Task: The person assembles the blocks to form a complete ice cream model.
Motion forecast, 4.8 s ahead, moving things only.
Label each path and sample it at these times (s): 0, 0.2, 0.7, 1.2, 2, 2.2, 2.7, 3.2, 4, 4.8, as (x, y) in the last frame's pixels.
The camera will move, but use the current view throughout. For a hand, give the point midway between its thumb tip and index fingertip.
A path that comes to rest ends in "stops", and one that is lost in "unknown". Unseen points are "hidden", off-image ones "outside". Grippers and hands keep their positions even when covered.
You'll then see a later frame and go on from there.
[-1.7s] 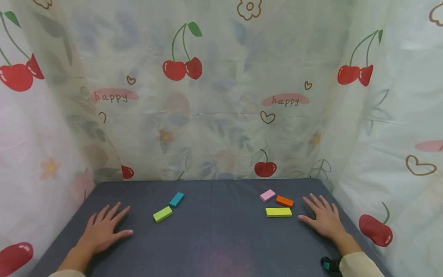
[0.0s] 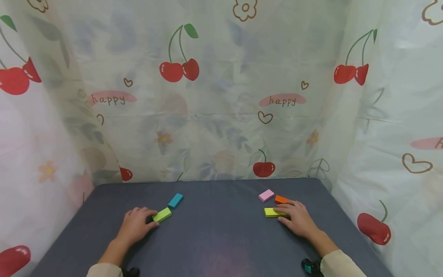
long yellow block: (276, 212) (275, 213) (271, 215) (264, 217) (254, 219) (251, 220) (249, 221) (245, 223) (241, 226) (235, 229)
lime green block: (162, 215) (163, 215) (167, 215) (173, 215) (183, 216) (186, 215) (191, 216) (194, 216) (197, 216) (204, 216)
left hand: (161, 217) (161, 217) (164, 216) (170, 215) (181, 215) (183, 216) (188, 216) (190, 216) (194, 216) (200, 215)
right hand: (274, 211) (274, 211) (270, 213) (264, 215) (254, 218) (252, 219) (249, 221) (246, 223) (241, 228) (235, 230)

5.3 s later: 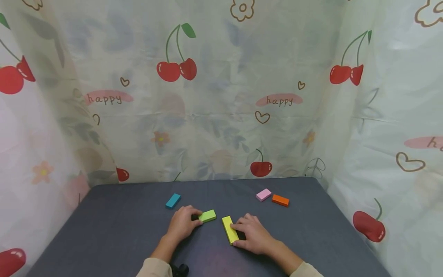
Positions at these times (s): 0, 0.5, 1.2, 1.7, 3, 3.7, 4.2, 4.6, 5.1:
long yellow block: (230, 230) (229, 231) (224, 232) stops
lime green block: (207, 216) (211, 216) (215, 216) (218, 216) stops
left hand: (203, 216) (207, 215) (211, 215) (214, 214) (219, 220) (224, 228) stops
right hand: (230, 231) (228, 232) (223, 234) (222, 236) (229, 226) (237, 211) (244, 199) (252, 200) (258, 197)

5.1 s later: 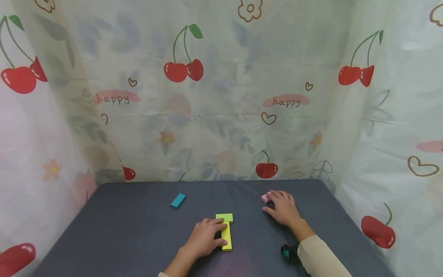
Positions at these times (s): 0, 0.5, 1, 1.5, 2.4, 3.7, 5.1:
pink block: (267, 196) (267, 196) (264, 197) (257, 199) (244, 204) (230, 209) (223, 210)
right hand: (264, 199) (265, 198) (262, 199) (255, 201) (242, 205) (230, 210) (227, 211)

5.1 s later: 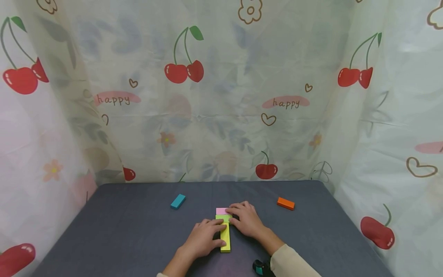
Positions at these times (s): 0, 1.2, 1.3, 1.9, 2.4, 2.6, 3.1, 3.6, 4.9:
orange block: (286, 203) (286, 203) (286, 203) (286, 203) (284, 202) (284, 202) (282, 202) (282, 201) (261, 202)
right hand: (227, 211) (235, 208) (238, 207) (253, 205) (267, 204) (270, 203) (278, 203) (279, 204) (258, 205)

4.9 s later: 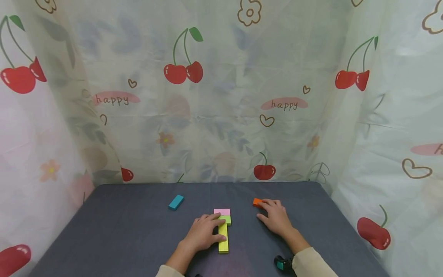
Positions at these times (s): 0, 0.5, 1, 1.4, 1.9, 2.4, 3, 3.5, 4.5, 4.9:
orange block: (259, 202) (249, 203) (239, 203) (233, 203) (228, 204) (223, 205) stops
left hand: (226, 227) (226, 227) (226, 226) (226, 226) (226, 226) (226, 226) (227, 226) (227, 226) (222, 221) (203, 214)
right hand: (256, 206) (246, 206) (236, 206) (231, 206) (228, 207) (225, 206) (224, 206) (226, 211) unknown

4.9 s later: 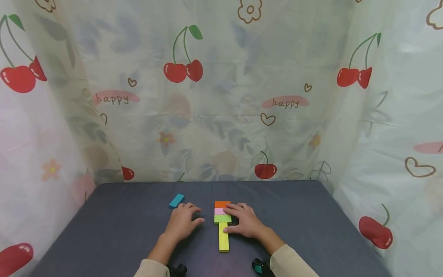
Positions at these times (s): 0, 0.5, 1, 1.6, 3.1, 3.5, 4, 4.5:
teal blue block: (176, 200) (176, 200) (178, 200) (183, 198) (214, 197) (220, 197) stops
left hand: (204, 213) (185, 205) (182, 205) (187, 205) (214, 204) (218, 203) stops

